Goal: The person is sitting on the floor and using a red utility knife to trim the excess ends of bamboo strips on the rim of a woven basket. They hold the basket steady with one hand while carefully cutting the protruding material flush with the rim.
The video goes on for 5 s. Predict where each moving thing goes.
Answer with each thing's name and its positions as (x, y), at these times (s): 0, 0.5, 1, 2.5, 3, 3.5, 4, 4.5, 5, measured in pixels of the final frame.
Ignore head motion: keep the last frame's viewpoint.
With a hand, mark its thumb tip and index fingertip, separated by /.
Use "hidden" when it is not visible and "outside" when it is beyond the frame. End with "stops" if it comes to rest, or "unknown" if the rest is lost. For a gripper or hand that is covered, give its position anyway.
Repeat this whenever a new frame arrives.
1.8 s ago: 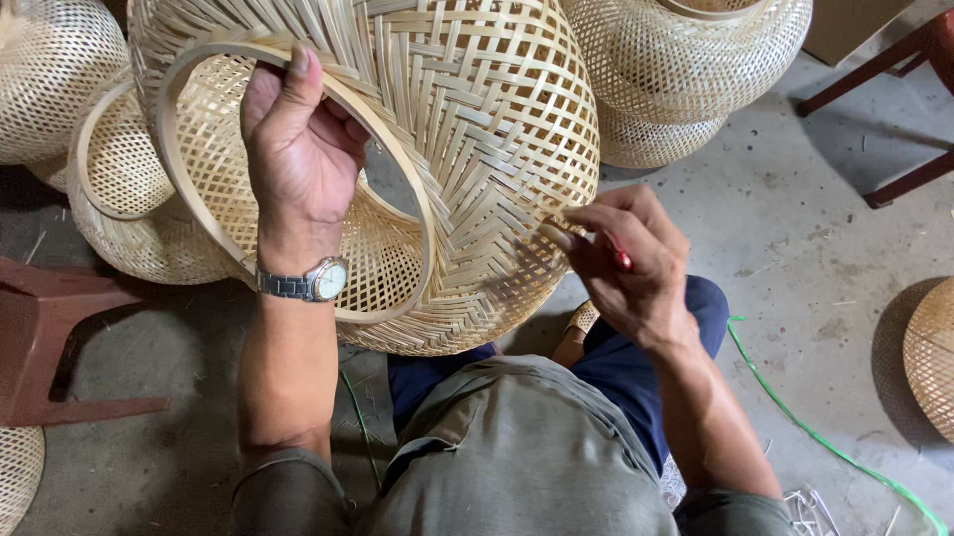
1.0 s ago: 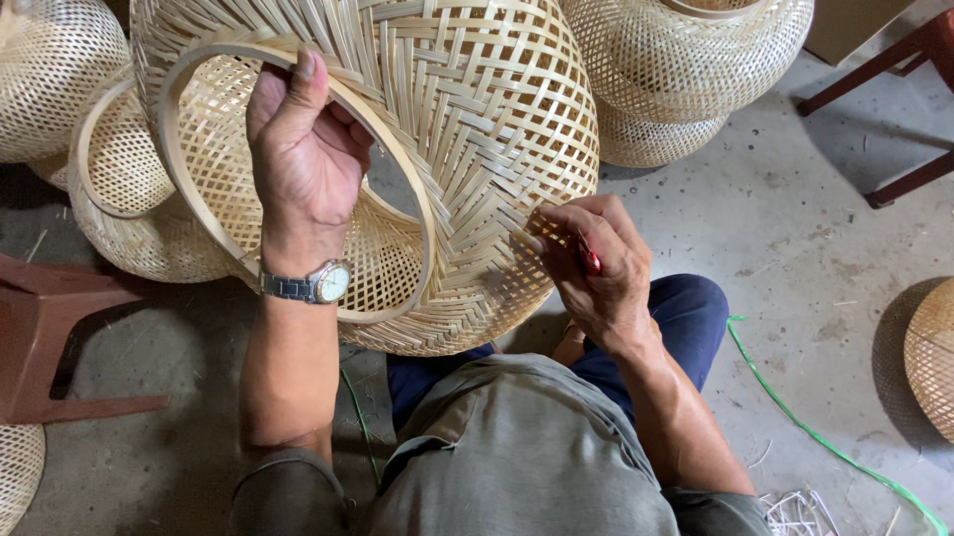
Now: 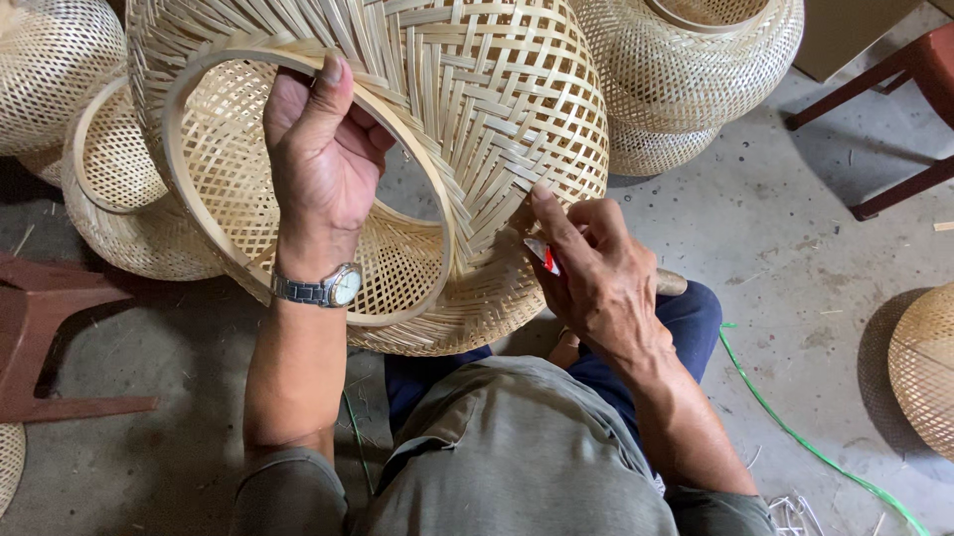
large woven bamboo basket: (370, 158) (367, 156) (367, 153) (336, 113) (331, 116) (326, 117) (324, 113) (326, 114) (316, 117)
red utility knife: (549, 261) (548, 263) (617, 215) (599, 180) (569, 213) (576, 223) (555, 190) (539, 191) (570, 224)
left hand: (330, 61)/(339, 59) (335, 69)/(342, 64) (342, 83)/(354, 76) (331, 68)/(332, 53) (336, 59)/(303, 22) (342, 53)/(303, 10) (353, 63)/(314, 18) (352, 55)/(309, 7) (317, 46)/(281, 7)
right hand: (535, 256)/(537, 191) (522, 259)/(535, 193) (555, 201)/(571, 172) (595, 184)/(601, 134) (563, 224)/(576, 170) (528, 221)/(546, 177) (505, 186)/(521, 152) (512, 184)/(522, 153) (531, 211)/(543, 186)

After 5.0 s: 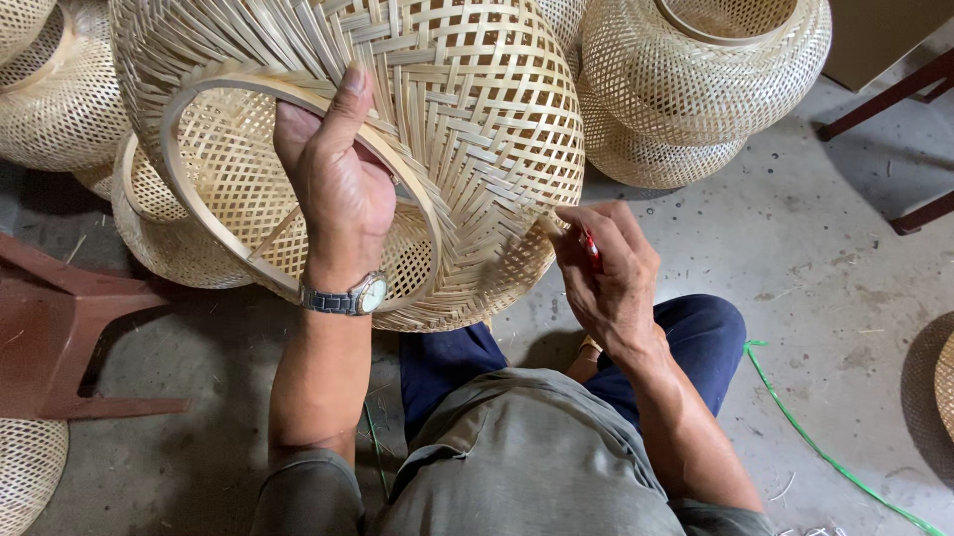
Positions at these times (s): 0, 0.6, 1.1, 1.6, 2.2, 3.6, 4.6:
large woven bamboo basket: (349, 144) (354, 154) (346, 156) (347, 157) (355, 159) (339, 165) (327, 168)
red utility knife: (589, 246) (582, 226) (579, 265) (557, 243) (559, 239) (568, 237) hidden
left hand: (352, 81)/(320, 46) (437, 131)/(400, 82) (409, 107)/(361, 63) (411, 109)/(361, 60) (406, 99)/(362, 64) (394, 104)/(352, 71) (416, 123)/(347, 86)
right hand: (550, 233)/(562, 209) (538, 211)/(555, 197) (548, 254)/(554, 227) (521, 237)/(525, 197) (518, 243)/(520, 202) (558, 249)/(570, 218) (553, 235)/(583, 239)

